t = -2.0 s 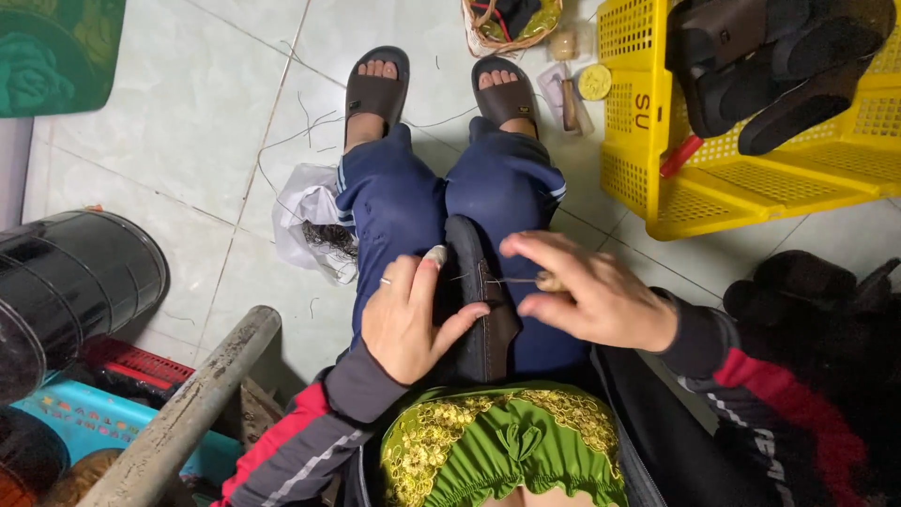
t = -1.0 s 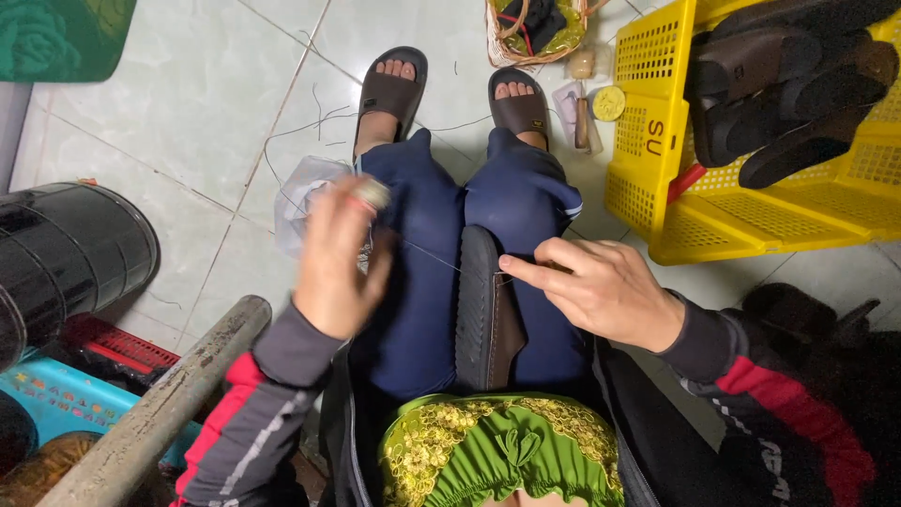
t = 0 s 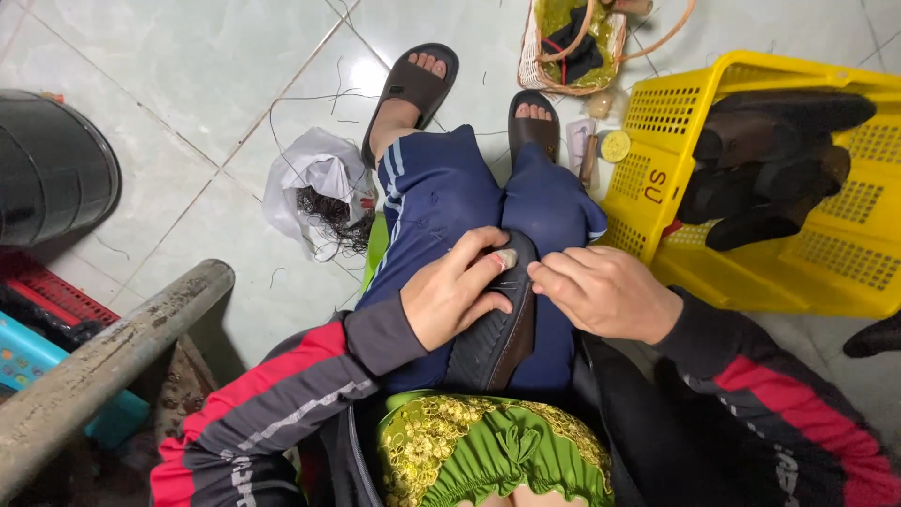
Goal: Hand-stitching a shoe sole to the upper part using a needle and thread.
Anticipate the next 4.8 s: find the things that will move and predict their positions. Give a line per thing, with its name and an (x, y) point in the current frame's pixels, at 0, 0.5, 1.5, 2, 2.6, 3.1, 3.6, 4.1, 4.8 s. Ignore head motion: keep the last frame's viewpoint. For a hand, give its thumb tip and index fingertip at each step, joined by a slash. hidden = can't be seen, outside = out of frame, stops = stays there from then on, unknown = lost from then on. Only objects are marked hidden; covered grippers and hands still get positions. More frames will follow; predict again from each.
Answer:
brown sandal with black sole: (497, 313) (495, 313) (527, 299) (532, 310) (528, 325) (528, 325) (509, 325) (516, 321) (517, 315)
wooden-handled stitching awl: hidden hidden (562, 290) (568, 301) (575, 313) (567, 302) (527, 305) (540, 305) (542, 286)
thin stitching thread: (501, 286) (515, 286) (541, 286) (548, 291) hidden hidden hidden hidden hidden
left hand: (519, 302)/(496, 273) (500, 296)/(493, 265) (540, 317)/(528, 316) (543, 315)/(523, 293) (587, 157)/(560, 216) (397, 205)/(386, 247) (522, 332)/(501, 244) (530, 327)/(522, 251) (533, 323)/(529, 252)
right hand: (545, 285)/(522, 263) (537, 287)/(529, 271) (578, 292)/(558, 284) (604, 303)/(599, 269) (543, 310)/(539, 304) (577, 306)/(553, 285) (535, 304)/(510, 294) (551, 308)/(531, 289) (575, 305)/(545, 278)

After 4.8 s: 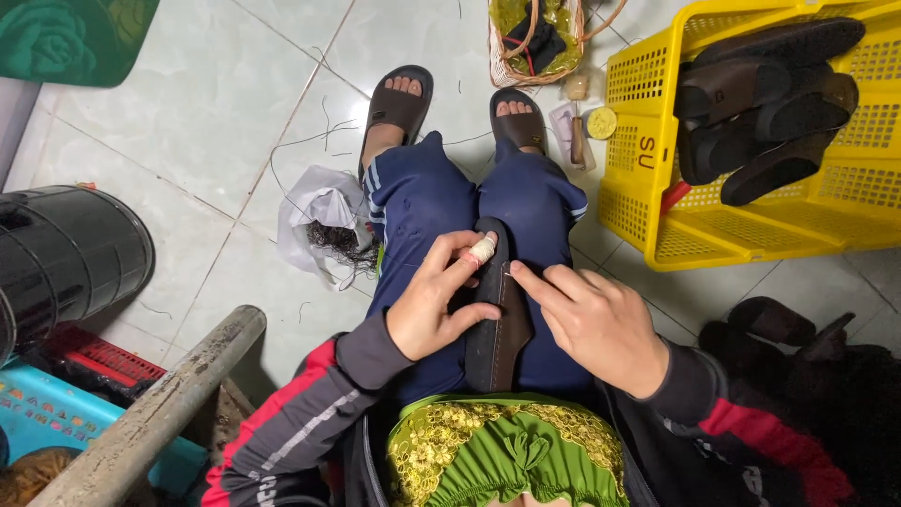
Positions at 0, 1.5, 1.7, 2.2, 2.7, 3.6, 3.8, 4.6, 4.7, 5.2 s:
wooden-handled stitching awl: (512, 275) hidden hidden hidden (549, 281) (551, 283) (557, 269) (541, 309) (546, 301) (537, 296)
left hand: (508, 312)/(493, 242) (478, 291)/(461, 256) (480, 277)/(459, 238) (499, 301)/(484, 266) (509, 300)/(482, 305) (510, 301)/(484, 304) (508, 297)/(483, 300) (464, 307)/(464, 314) (432, 297)/(454, 300) (478, 300)/(445, 292)
right hand: (549, 288)/(514, 266) (517, 292)/(508, 270) (514, 289)/(504, 268) (628, 320)/(582, 274) (538, 288)/(537, 295) (527, 274)/(525, 267) (530, 262)/(527, 263) (520, 303)/(512, 304) (526, 296)/(518, 301) (517, 288)/(512, 289)

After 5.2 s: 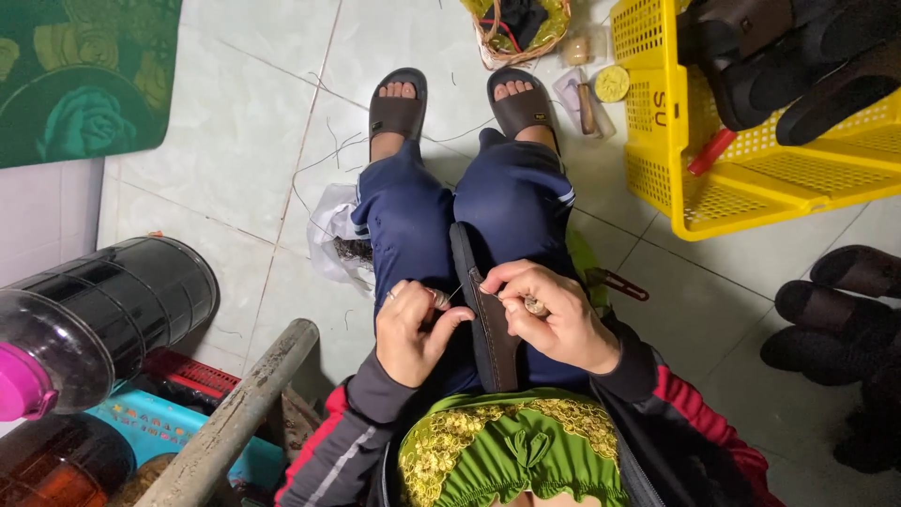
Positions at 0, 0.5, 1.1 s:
brown sandal with black sole: (484, 310) (461, 330) (461, 330)
left hand: (478, 313)/(446, 309) (373, 301)/(344, 256) (444, 317)/(433, 310)
right hand: (509, 299)/(505, 301) (612, 265)/(611, 263) (615, 314)/(609, 304)

